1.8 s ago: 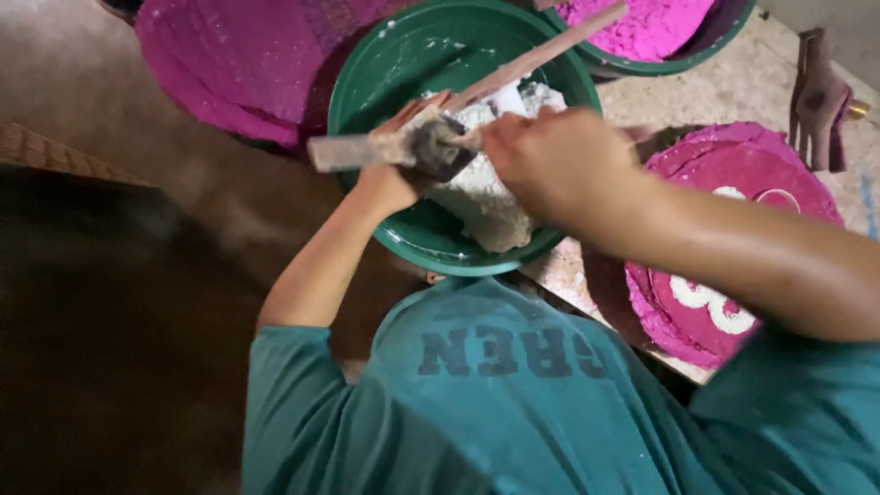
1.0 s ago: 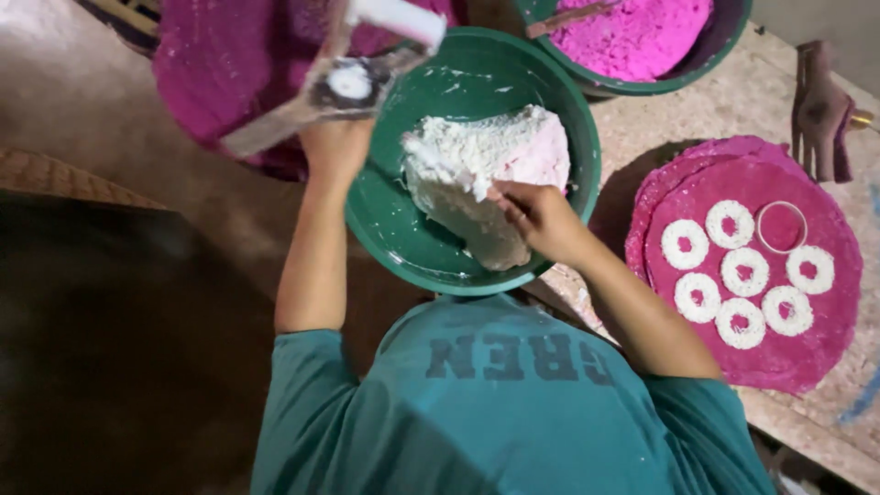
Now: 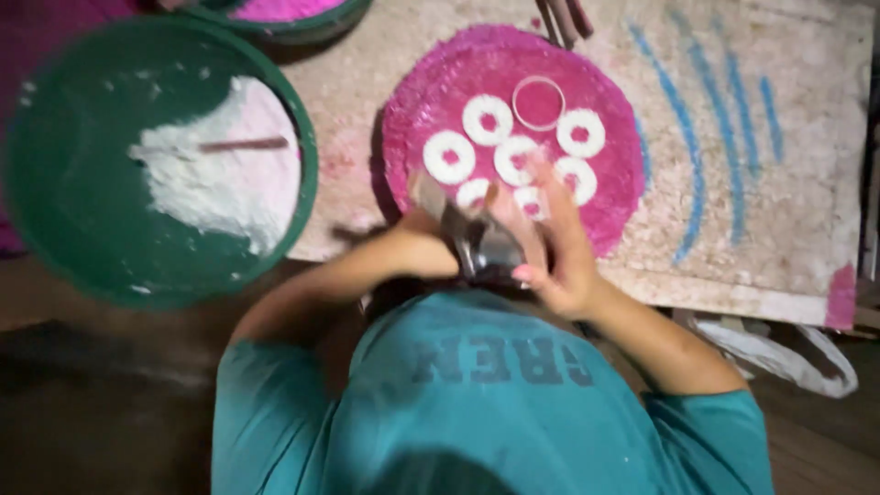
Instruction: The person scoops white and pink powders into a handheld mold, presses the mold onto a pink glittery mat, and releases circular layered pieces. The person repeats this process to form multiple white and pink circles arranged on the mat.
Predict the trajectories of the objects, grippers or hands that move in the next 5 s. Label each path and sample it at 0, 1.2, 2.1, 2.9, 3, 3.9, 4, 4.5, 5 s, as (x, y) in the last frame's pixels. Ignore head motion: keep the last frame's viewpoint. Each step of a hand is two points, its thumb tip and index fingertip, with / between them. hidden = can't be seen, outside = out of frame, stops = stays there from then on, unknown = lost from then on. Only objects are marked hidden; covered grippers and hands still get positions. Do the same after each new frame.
dark press base with brass barrel: (467, 245) (621, 180) (626, 190) (499, 171) (484, 164) (467, 154) (475, 159) (627, 140) (666, 175)
wooden plunger with white piston: (512, 227) (683, 215) (681, 239) (547, 145) (530, 140) (506, 127) (516, 138) (681, 154) (720, 196)
thin white ring mold: (538, 103) (538, 103) (538, 103) (538, 103) (538, 103) (538, 103) (538, 103) (473, 157) (459, 206)
pink sheet with dough circles: (516, 151) (517, 165) (523, 177) (520, 140) stops
stack of round pink mats: (509, 154) (515, 177) (518, 182) (508, 255) stops
left hand: (495, 249)/(502, 231) (423, 184)/(412, 152) (426, 214)/(417, 167) (420, 46)/(467, 59) (406, 41)/(447, 54) (387, 38)/(427, 57) (398, 46)/(428, 68) (480, 192)/(453, 114) (465, 236)/(447, 159)
right hand: (523, 274)/(551, 187) (615, 291)/(614, 236) (601, 299)/(619, 238) (583, 176)/(556, 213) (560, 171)/(547, 221) (527, 156)/(530, 197) (538, 160)/(543, 206) (704, 205)/(642, 186) (721, 256)/(644, 228)

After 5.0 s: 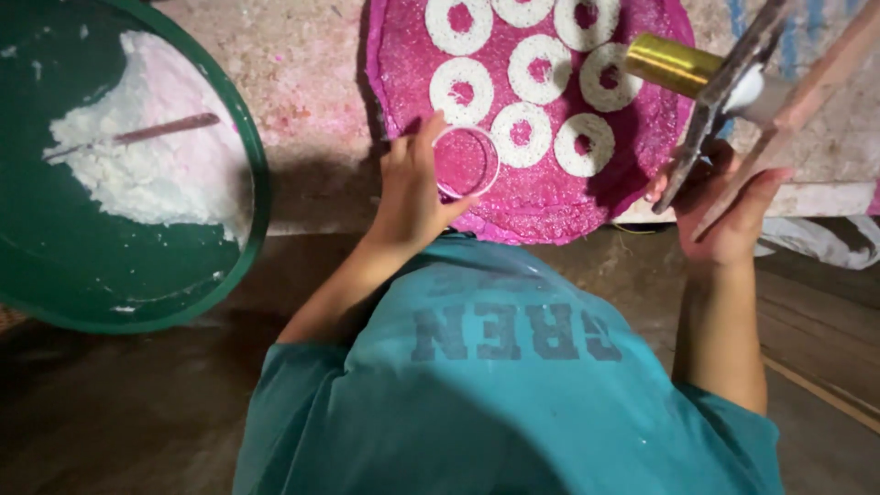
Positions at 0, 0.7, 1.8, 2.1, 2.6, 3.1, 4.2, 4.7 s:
dark press base with brass barrel: (715, 85) (500, 131) (417, 144) (456, 127) (621, 52) (637, 40) outside outside
wooden plunger with white piston: (791, 103) (553, 103) (421, 103) (464, 90) (667, 48) (684, 37) outside outside
thin white ring mold: (463, 162) (441, 151) (441, 151) (441, 151) (441, 148) (416, 140) (299, 196) hidden
left hand: (476, 201)/(438, 117) (347, 73)/(411, 25) (255, 75)/(307, 84) (309, 59)/(347, 75) (459, 188)/(414, 109) (448, 184)/(390, 109) (333, 213)/(270, 172) (258, 180)/(162, 127)
right hand: (794, 183)/(688, 156) (612, 134)/(564, 166) (475, 109)/(511, 137) (532, 77)/(560, 106) (717, 99)/(636, 106) (727, 92)/(635, 101) outside (401, 46)/(385, 1)

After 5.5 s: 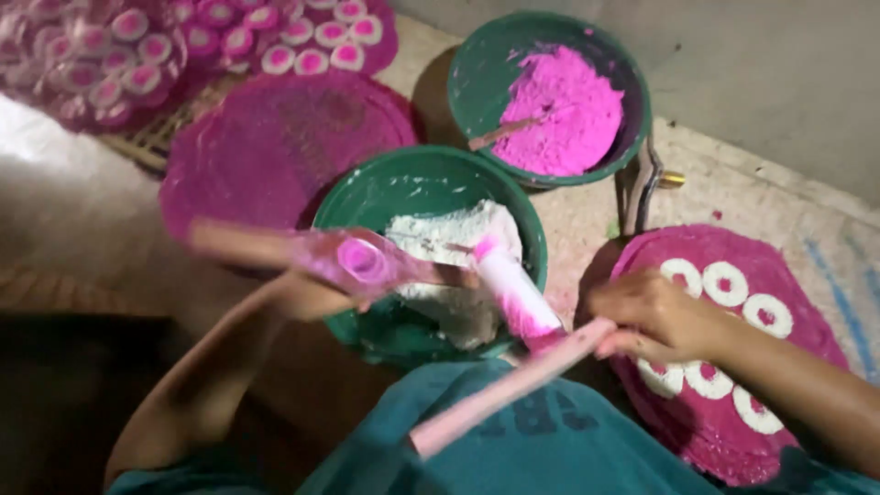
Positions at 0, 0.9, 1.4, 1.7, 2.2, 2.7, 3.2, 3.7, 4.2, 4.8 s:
pink-stained press base with brass barrel: (360, 258) (440, 53) (444, 53) (441, 53) (463, 119) (435, 125) (430, 110) (441, 112) (456, 144) (448, 165)
pink-stained wooden plunger: (533, 344) outside outside outside (538, 58) (481, 53) (470, 36) (459, 18) (526, 67) (525, 106)
knife coated in pink dough: (516, 127) (616, 66) (545, 70) (507, 73) (584, 104) (532, 87) (507, 100) (508, 125) (521, 130) (579, 176)
left hand: (411, 325)/(445, 300) (465, 65)/(468, 78) (471, 63)/(473, 70) (468, 63)/(470, 64) (487, 108)/(483, 82) (471, 129)/(455, 101) (453, 118)/(440, 103) (460, 107)/(454, 69) (473, 144)/(454, 88) (476, 170)/(477, 137)
right hand: (582, 356)/(597, 328) (653, 72)/(654, 68) (558, 66)/(560, 52) (527, 101)/(527, 102) (610, 97)/(599, 88) (587, 130)/(557, 81) (546, 160)/(532, 117) (538, 159)/(531, 131) (544, 140)/(528, 129) (506, 173)/(503, 163)

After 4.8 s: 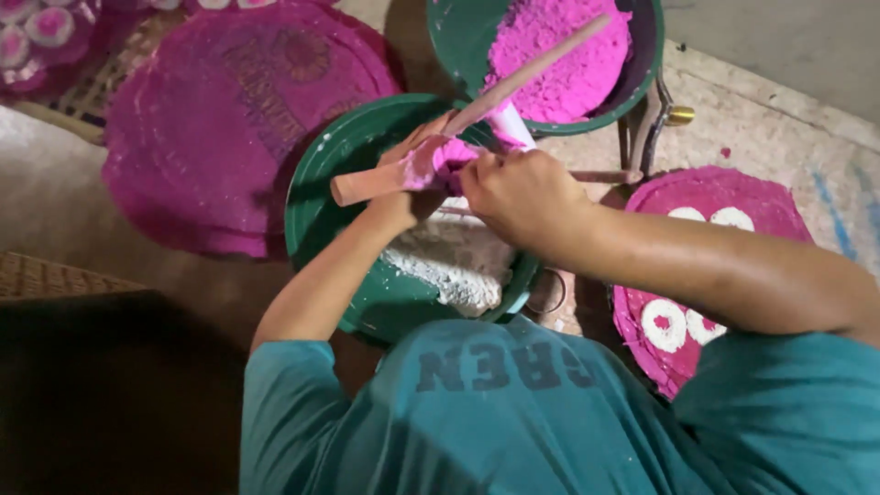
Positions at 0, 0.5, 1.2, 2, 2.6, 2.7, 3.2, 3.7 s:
pink-stained press base with brass barrel: (429, 165) (422, 157) (394, 108) (524, 151) (631, 312) (673, 326) (787, 385) outside
pink-stained wooden plunger: (509, 94) (498, 83) outside (626, 63) (847, 288) outside outside outside
knife coated in pink dough: (571, 176) (582, 183) (497, 117) (588, 117) (699, 117) hidden hidden hidden
left hand: (460, 168)/(459, 131) (446, 152)/(447, 101) (412, 100)/(401, 52) (513, 189)/(531, 180) (674, 350)/(679, 316) (712, 367)/(713, 335) (822, 417)/(814, 393) (869, 373)/outside
right hand: (489, 181)/(486, 169) (500, 176)/(500, 159) (522, 154)/(510, 132) (684, 58)/outside outside/(843, 218) outside outside outside

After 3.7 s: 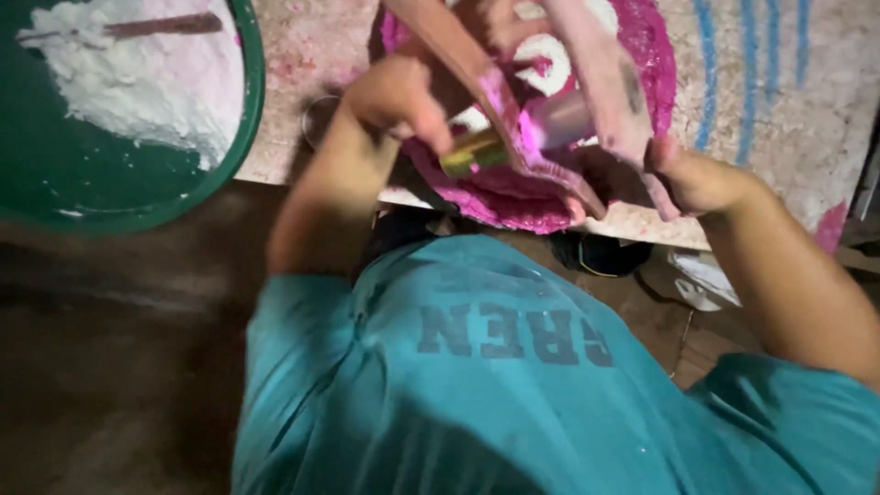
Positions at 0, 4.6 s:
pink-stained press base with brass barrel: (512, 131) (550, 110)
pink-stained wooden plunger: (608, 99) (596, 84)
left hand: (439, 136)/(530, 26) outside
right hand: (661, 155)/(564, 173) (621, 127)/(591, 169)

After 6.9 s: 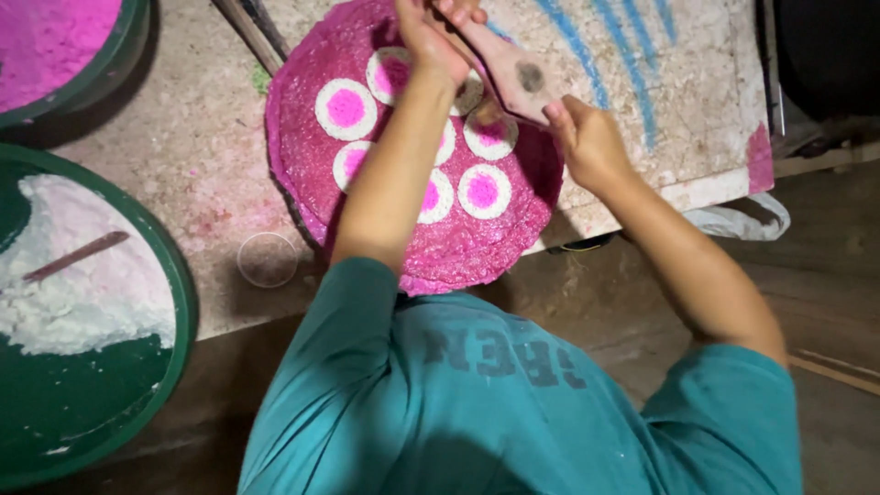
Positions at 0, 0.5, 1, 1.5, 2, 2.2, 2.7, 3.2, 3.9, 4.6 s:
pink-stained press base with brass barrel: (492, 99) (472, 88) (481, 65) (518, 34) (550, 7) (541, 23) stops
pink-stained wooden plunger: (524, 77) (499, 59) (519, 42) outside (526, 18) (533, 51) stops
pink sheet with dough circles: (417, 144) (417, 144) (417, 144) (417, 144) (417, 144) (417, 144) (442, 172) (475, 180) (629, 156) (768, 26)
left hand: outside/(439, 11) outside unknown
right hand: (551, 105)/(562, 127) (528, 88)/(532, 96) (545, 74)/(552, 103) (567, 37)/(576, 55) (560, 58)/(580, 47) (567, 73)/(572, 54) (531, 123)/(537, 115) (552, 109)/(556, 102) (659, 59)/(661, 55) (826, 18)/(839, 9)

